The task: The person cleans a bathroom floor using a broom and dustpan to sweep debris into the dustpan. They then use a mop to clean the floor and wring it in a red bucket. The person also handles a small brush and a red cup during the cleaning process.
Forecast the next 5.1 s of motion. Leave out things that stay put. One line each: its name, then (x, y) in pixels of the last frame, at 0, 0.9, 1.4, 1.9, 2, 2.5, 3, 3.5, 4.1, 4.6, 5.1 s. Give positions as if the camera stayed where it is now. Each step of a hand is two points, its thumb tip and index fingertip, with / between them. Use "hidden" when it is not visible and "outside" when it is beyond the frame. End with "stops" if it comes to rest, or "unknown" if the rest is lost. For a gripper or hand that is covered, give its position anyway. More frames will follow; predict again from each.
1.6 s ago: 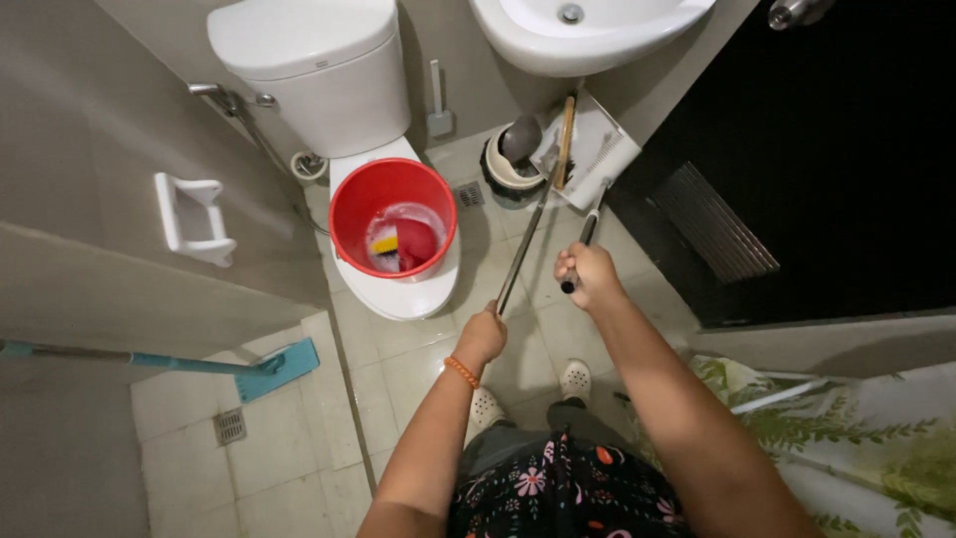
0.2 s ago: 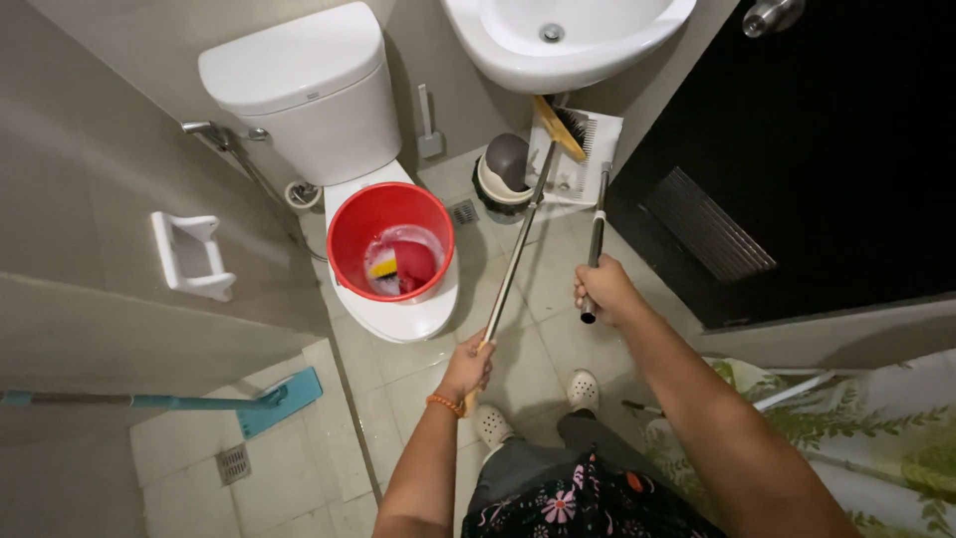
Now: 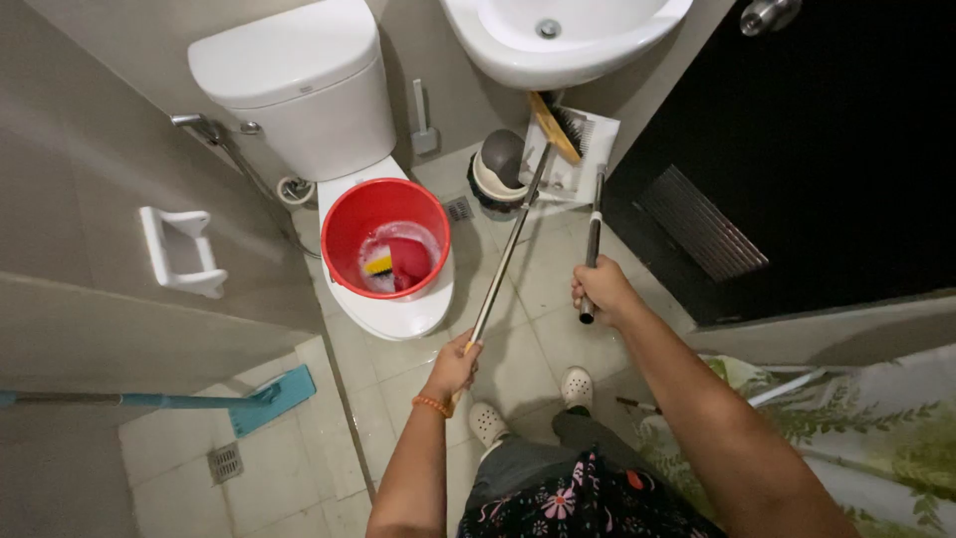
yellow broom with metal handle: (518, 226) (509, 226) (499, 214) (489, 204) (487, 207) (465, 221) (439, 192) (469, 174) (472, 204) (481, 198) (471, 207)
white long-handled dustpan: (583, 167) (576, 174) (571, 169) (570, 165) (568, 164) (564, 153) (549, 164) (559, 159) stops
left hand: (480, 341)/(482, 325) (444, 321)/(442, 309) (430, 284)/(426, 285) (433, 254)/(423, 261) (433, 253)/(424, 260) (401, 242)/(399, 247) (354, 205)/(354, 210) (394, 187)/(392, 189) (406, 252)/(402, 245) (389, 256)/(388, 256) (408, 285)/(402, 290)
right hand: (576, 271)/(578, 269) (567, 274)/(570, 271) (570, 273)/(574, 276) (565, 264)/(570, 272) (567, 262)/(569, 266) (569, 261)/(570, 244) (561, 281)/(564, 278) stops

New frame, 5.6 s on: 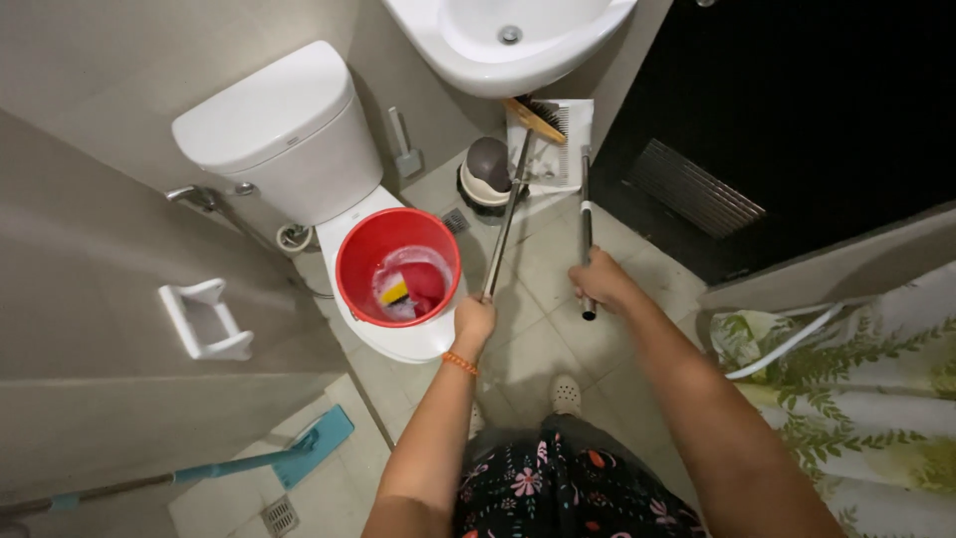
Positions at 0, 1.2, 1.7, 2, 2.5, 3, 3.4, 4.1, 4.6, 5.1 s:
yellow broom with metal handle: (511, 206) (515, 200) (504, 219) (494, 216) (508, 210) (493, 214) (511, 215) (510, 223) (511, 224) (521, 224)
left hand: (489, 295)/(488, 299) (496, 298)/(492, 299) (479, 328)/(479, 332) (465, 331)/(459, 324) (481, 327)/(480, 324) (460, 326)/(456, 320) (487, 325)/(483, 325) (488, 342)/(485, 338) stops

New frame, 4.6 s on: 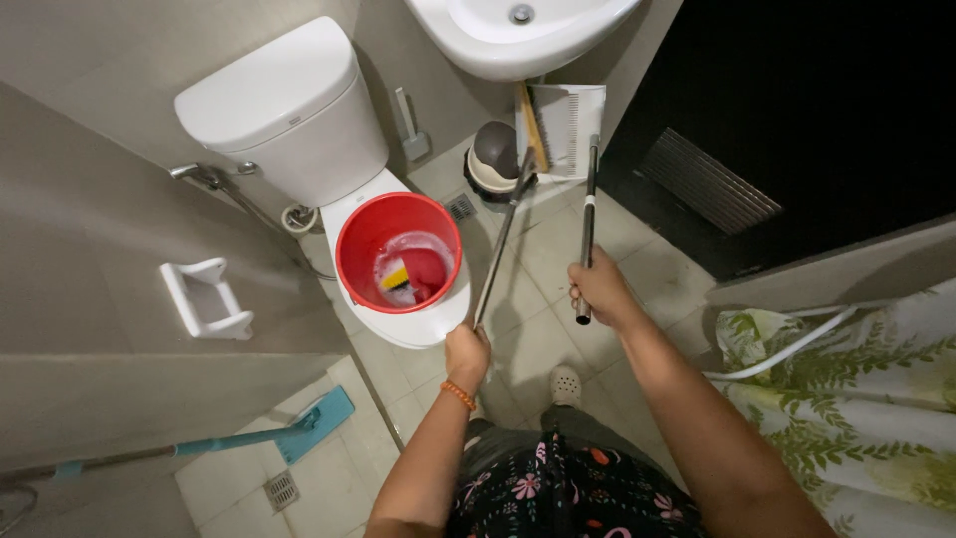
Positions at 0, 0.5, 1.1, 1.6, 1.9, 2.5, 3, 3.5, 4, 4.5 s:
yellow broom with metal handle: (511, 211) (521, 211) (501, 209) (493, 208) (486, 207) (510, 213) (495, 210) (488, 219) (498, 209) (537, 232)
white long-handled dustpan: (569, 140) (574, 142) (569, 143) (567, 144) (565, 143) (571, 147) (574, 150) (580, 148) (593, 165) (582, 241)
left hand: (478, 326)/(475, 322) (485, 324)/(481, 325) (462, 320)/(461, 313) (453, 318)/(453, 312) (445, 318)/(447, 318) (479, 324)/(475, 320) (452, 314)/(454, 326) (443, 323)/(441, 318) (460, 314)/(456, 299) (487, 330)/(483, 317)
right hand: (571, 270)/(572, 258) (569, 269)/(572, 260) (574, 273)/(575, 265) (574, 273)/(577, 269) (570, 280)/(572, 266) (562, 268)/(565, 261) (571, 258)/(574, 256) (596, 261)/(597, 262) (607, 291)/(611, 288) (648, 309)/(651, 313)

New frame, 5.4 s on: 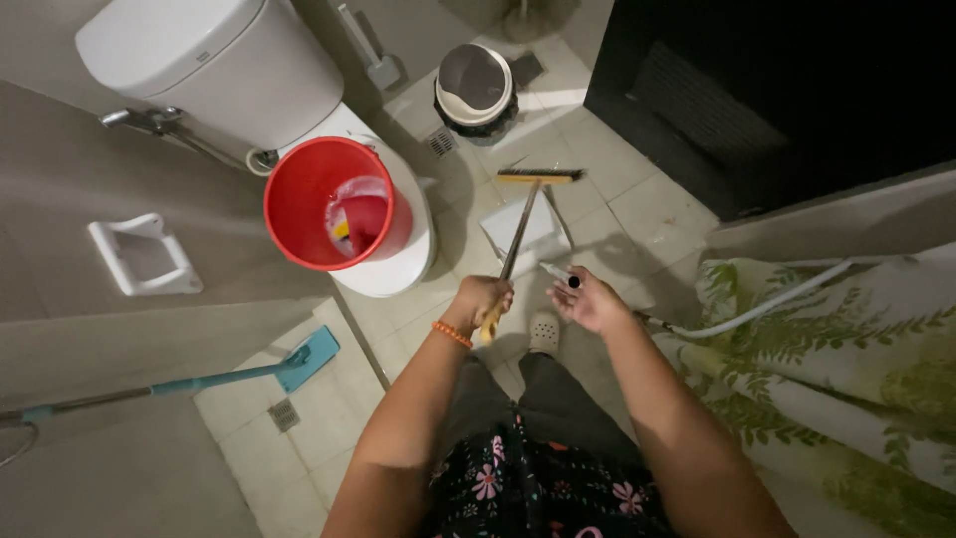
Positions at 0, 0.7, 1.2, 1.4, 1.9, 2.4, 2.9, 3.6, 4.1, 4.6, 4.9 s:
yellow broom with metal handle: (521, 229) (530, 201) (547, 192) (558, 193) (581, 193) (590, 193) (566, 217) (557, 207) (552, 211) (555, 212) (564, 204)
white long-handled dustpan: (535, 239) (496, 214) (508, 207) (516, 197) (537, 207) (529, 214) (512, 217) (509, 206) stops
left hand: (510, 282)/(511, 290) (546, 216)/(542, 234) (553, 207)/(568, 206) (561, 192)/(562, 186) (562, 288)/(552, 235) (502, 242)/(503, 240) (493, 264)/(496, 259) (489, 265)/(494, 261) (495, 263)/(499, 258) (486, 277)/(490, 272) (476, 288)/(479, 286)
right hand: (572, 267)/(565, 271) (564, 209)/(558, 225) (573, 192)/(563, 200) (583, 193)/(576, 202) (604, 199)/(605, 203) (635, 228)/(626, 227) (628, 246)/(609, 236) (631, 244)/(614, 230) (624, 247)/(606, 234) (629, 240)/(611, 228) (634, 236)/(617, 227)

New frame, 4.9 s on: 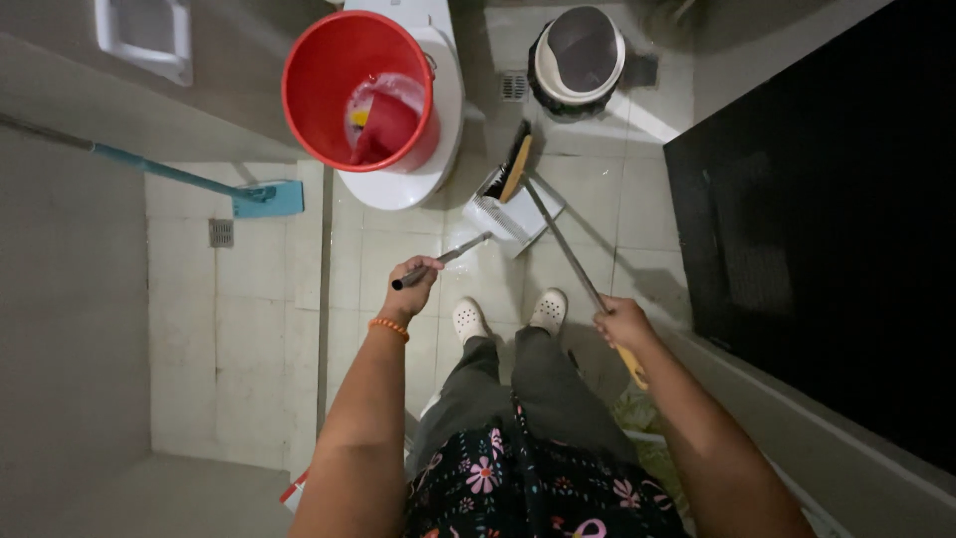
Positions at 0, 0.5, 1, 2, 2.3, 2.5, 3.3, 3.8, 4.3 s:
yellow broom with metal handle: (565, 247) (552, 248) (560, 256) (544, 260) (547, 251) (555, 244) (557, 256) stops
left hand: (436, 270)/(440, 270) (438, 277)/(443, 275) (425, 286)/(428, 284) (441, 275)/(444, 275) stops
right hand: (599, 319)/(593, 299) (587, 316)/(580, 295) (612, 329)/(608, 299) (585, 327)/(585, 300) (587, 319)/(584, 292) (597, 318)/(598, 288) (599, 319)/(596, 290) (596, 316)/(586, 295) (581, 313)/(581, 296)

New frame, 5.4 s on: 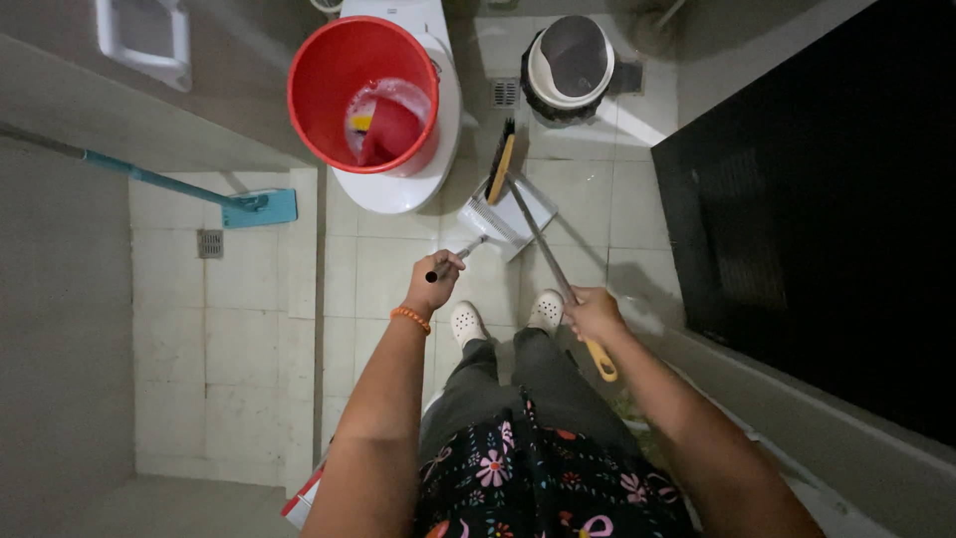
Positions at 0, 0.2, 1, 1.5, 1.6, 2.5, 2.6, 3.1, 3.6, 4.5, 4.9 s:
yellow broom with metal handle: (547, 254) (545, 252) (548, 252) (545, 252) (550, 251) (552, 257) (551, 259) (576, 255) (606, 267) (685, 226) (743, 195)
white long-handled dustpan: (503, 223) (502, 221) (506, 224) (505, 224) (507, 223) (506, 221) (505, 222) (499, 228) (523, 237) (618, 173) (670, 139)
left hand: (455, 269)/(460, 269) (454, 270)/(459, 270) (453, 274)/(458, 274) (453, 273)/(457, 273) (453, 273)/(457, 274) (455, 270)/(460, 270) (455, 272)/(460, 270) (473, 255)/(472, 253) (506, 163)/(507, 169) (514, 13)/(528, 6) outside
right hand: (566, 309)/(561, 296) (564, 306)/(567, 289) (569, 304)/(566, 285) (572, 308)/(568, 295) (577, 308)/(573, 292) (591, 318)/(583, 295) (587, 322)/(583, 297) (601, 317)/(602, 297) (616, 330)/(614, 336) (703, 308)/(695, 297) (788, 279)/(776, 257)

